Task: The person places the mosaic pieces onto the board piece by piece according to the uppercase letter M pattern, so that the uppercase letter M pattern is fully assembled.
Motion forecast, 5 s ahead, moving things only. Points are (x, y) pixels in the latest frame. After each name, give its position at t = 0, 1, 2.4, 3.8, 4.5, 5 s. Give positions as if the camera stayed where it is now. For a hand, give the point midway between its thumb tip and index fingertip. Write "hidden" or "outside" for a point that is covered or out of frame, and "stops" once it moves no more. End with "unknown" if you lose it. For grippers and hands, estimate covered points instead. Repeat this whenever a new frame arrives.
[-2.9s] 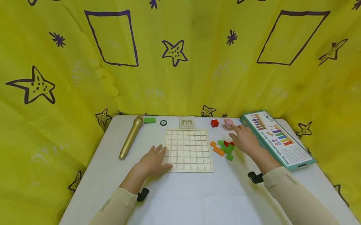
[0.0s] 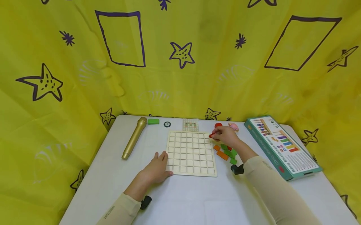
red quarter-circle mosaic piece: (212, 136) (190, 136) (178, 144) stops
right hand: (215, 136) (194, 137) (180, 143) (180, 145) (186, 143) (199, 145)

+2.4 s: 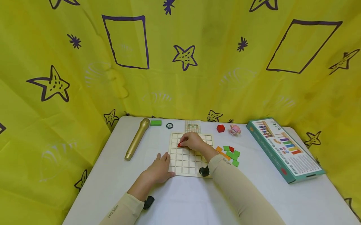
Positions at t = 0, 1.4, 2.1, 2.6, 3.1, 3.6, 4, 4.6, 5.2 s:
right hand: (183, 144) (182, 146) (188, 144) (201, 146) (213, 148) (224, 153) (232, 159) (238, 164) (238, 164)

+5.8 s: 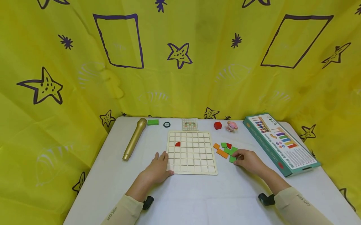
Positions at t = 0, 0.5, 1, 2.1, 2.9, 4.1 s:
green square mosaic piece: (232, 159) (232, 160) (231, 157) (212, 144) (199, 141) (185, 143)
right hand: (235, 161) (236, 160) (235, 156) (216, 143) (202, 140) (189, 142)

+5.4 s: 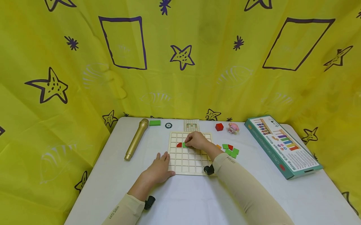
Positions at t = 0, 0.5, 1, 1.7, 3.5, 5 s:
right hand: (187, 145) (187, 145) (190, 144) (203, 139) (219, 147) (220, 144)

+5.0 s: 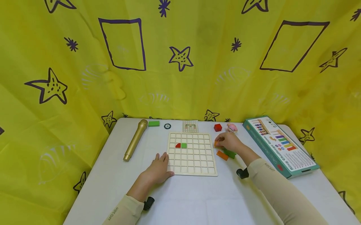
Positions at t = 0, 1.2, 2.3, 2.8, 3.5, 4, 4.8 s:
orange square mosaic piece: (217, 144) (206, 137) (195, 141) (191, 143) stops
right hand: (218, 144) (207, 137) (197, 141) (194, 143) stops

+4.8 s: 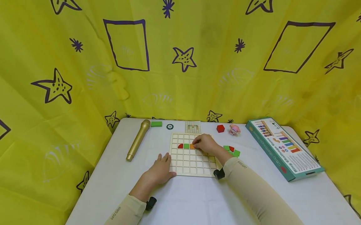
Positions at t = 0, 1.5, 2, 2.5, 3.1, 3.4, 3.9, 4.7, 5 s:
right hand: (195, 146) (218, 142) (228, 143) (236, 148) (240, 151) stops

